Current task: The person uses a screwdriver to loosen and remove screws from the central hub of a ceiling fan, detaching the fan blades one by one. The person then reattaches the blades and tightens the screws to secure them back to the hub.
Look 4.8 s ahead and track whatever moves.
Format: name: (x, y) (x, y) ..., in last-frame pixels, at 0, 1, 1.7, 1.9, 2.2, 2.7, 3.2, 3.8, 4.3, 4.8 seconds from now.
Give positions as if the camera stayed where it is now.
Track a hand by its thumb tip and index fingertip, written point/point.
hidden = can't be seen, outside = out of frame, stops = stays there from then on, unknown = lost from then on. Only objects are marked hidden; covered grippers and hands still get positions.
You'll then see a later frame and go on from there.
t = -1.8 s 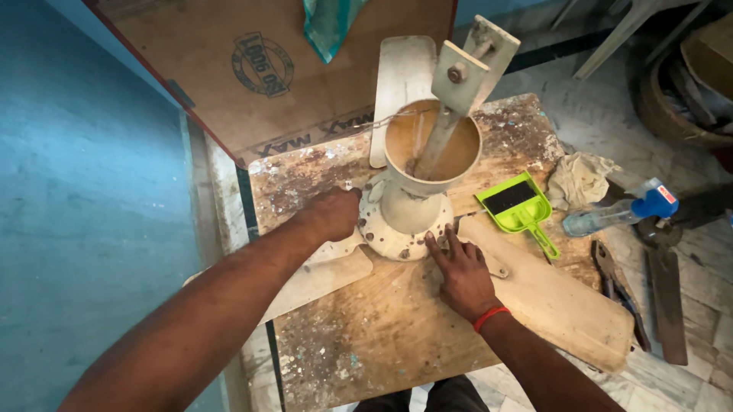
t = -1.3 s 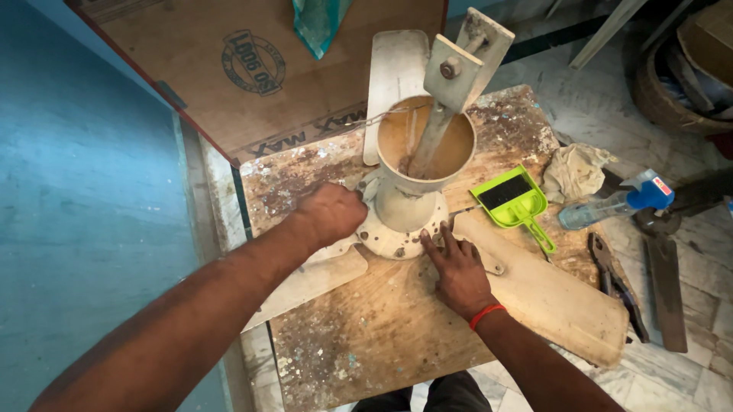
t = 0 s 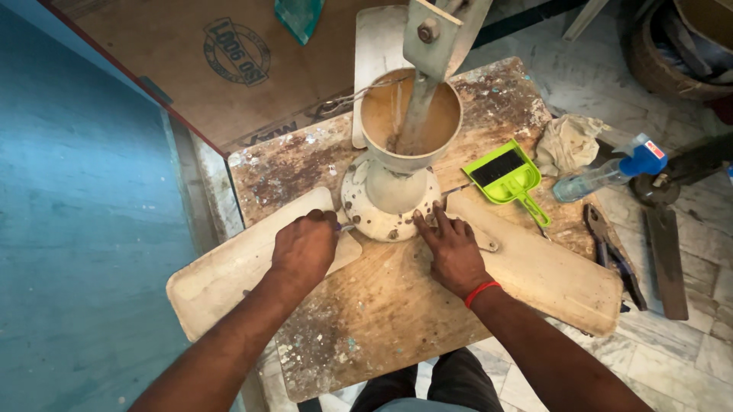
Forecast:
cream three-blade ceiling fan: (393, 195) (393, 194) (392, 193) (392, 194) (392, 194) (395, 188) (394, 189) (394, 185) (391, 180) (385, 181)
purple-handled screwdriver: (340, 227) hidden hidden hidden hidden hidden (411, 314) (419, 338) (372, 341) (340, 331)
clear spray bottle with blue trigger: (610, 173) (610, 173) (610, 173) (610, 173) (610, 173) (610, 173) (610, 173) (610, 173) (610, 173) (634, 151)
left hand: (332, 234)/(331, 228) (338, 225)/(347, 218) (339, 212)/(336, 207) (346, 216)/(342, 216) (346, 208)/(343, 208) (343, 219)/(335, 225) (429, 318)/(416, 319) (442, 341)/(430, 341) (393, 343)/(382, 343) (363, 333)/(351, 332)
right hand: (441, 258)/(417, 214) (440, 262)/(417, 215) (438, 257)/(415, 214) (436, 257)/(414, 215) (437, 259)/(414, 215) (428, 266)/(415, 213) (418, 273)/(431, 219) (458, 250)/(460, 227) (515, 192)/(518, 175) (598, 162)/(640, 140)

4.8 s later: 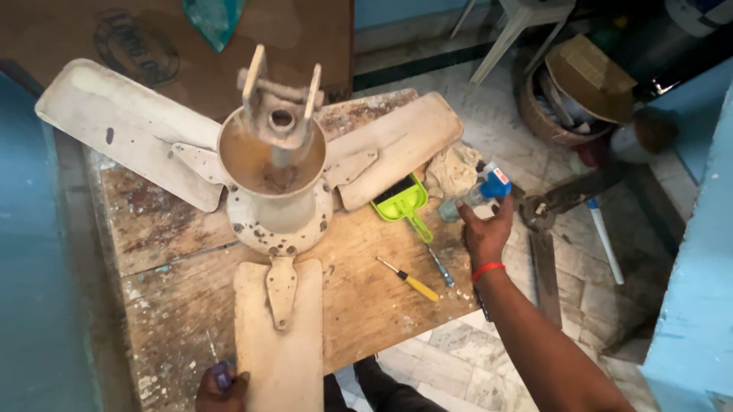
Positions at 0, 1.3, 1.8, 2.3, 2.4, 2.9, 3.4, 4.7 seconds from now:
cream three-blade ceiling fan: (281, 208) (281, 211) (281, 215) (295, 219) (296, 217) (289, 217) (288, 220) (288, 227)
purple-handled screwdriver: (220, 370) (134, 319) (118, 305) (141, 293) (153, 295) (222, 287) (234, 264) hidden
clear spray bottle with blue trigger: (475, 197) (577, 205) (511, 162) (452, 140) (451, 137) (441, 148) stops
left hand: (247, 370)/(233, 369) (160, 330)/(146, 326) (137, 317)/(122, 314) (132, 311)/(132, 301) (142, 312)/(142, 301) (233, 293)/(221, 294) (236, 278)/(224, 273) (215, 264)/(218, 260)
right hand: (461, 202)/(492, 185) (566, 200)/(583, 199) (501, 161)/(517, 158) (444, 145)/(458, 137) (441, 142)/(456, 134) (415, 176)/(429, 155) (290, 251)/(316, 212) (242, 306)/(251, 278)

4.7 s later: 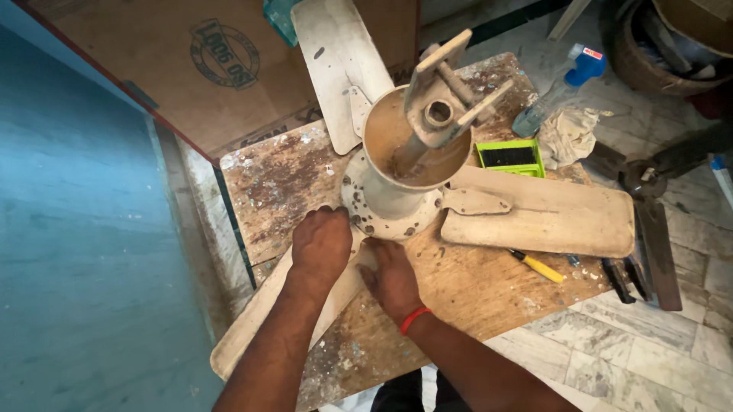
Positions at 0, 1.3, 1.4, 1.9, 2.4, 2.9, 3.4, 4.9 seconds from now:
left hand: (340, 230)/(341, 226) (338, 223)/(341, 223) (339, 222)/(341, 223) (340, 225)/(341, 224) (347, 220)/(346, 222) (349, 228)/(348, 225) (361, 233)/(357, 222) (352, 228)/(353, 226)
right hand: (362, 271)/(367, 244) (336, 310)/(328, 262) (329, 306)/(322, 260) (327, 302)/(321, 257) stops

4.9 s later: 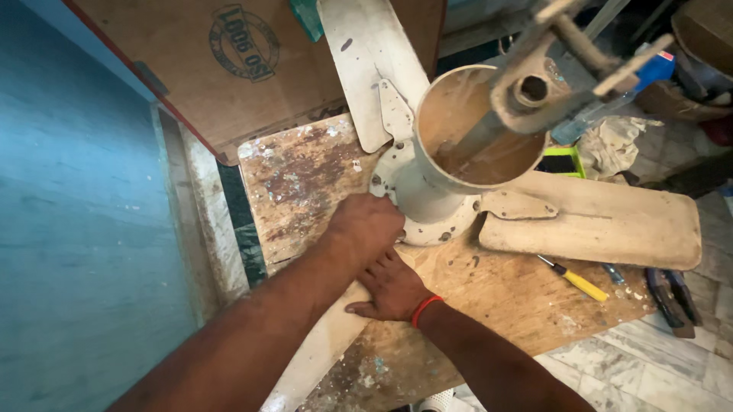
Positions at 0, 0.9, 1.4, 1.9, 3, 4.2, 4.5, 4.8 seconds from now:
left hand: (384, 228)/(384, 226) (381, 245)/(379, 242) (386, 240)/(385, 237) (389, 239)/(382, 237) (382, 231)/(377, 231) (386, 251)/(382, 247) (390, 245)/(386, 240) (399, 242)/(393, 236)

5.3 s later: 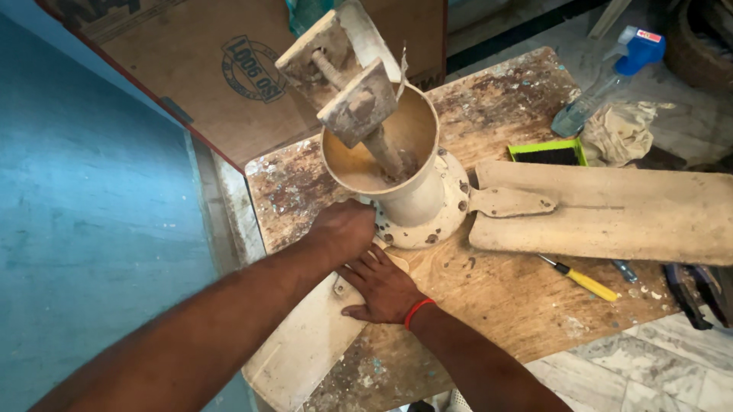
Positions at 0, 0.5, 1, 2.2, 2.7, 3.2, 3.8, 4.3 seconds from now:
left hand: (364, 225)/(362, 228) (373, 239)/(373, 235) (384, 237)/(375, 232) (372, 207)/(372, 217) (369, 227)/(370, 234) (370, 242)/(366, 241) (367, 254)/(364, 242) (363, 260)/(366, 246)

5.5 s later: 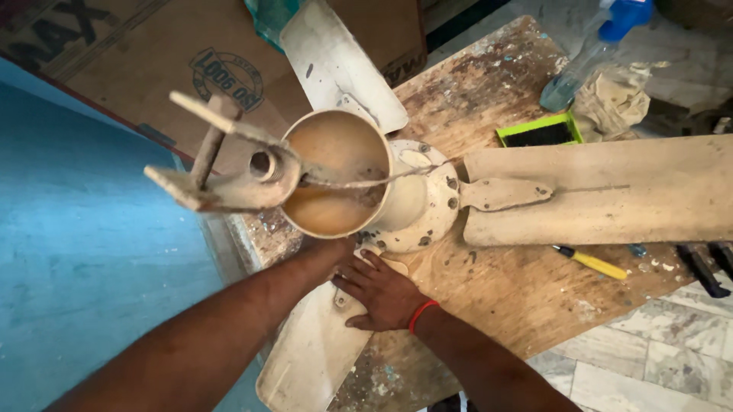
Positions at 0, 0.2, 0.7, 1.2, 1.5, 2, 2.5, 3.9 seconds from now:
left hand: (352, 227)/(353, 237) (353, 232)/(351, 232) (348, 253)/(346, 242) (350, 231)/(338, 221) (337, 244)/(340, 241) (347, 235)/(350, 225) (351, 286)/(358, 265) (365, 273)/(368, 261)

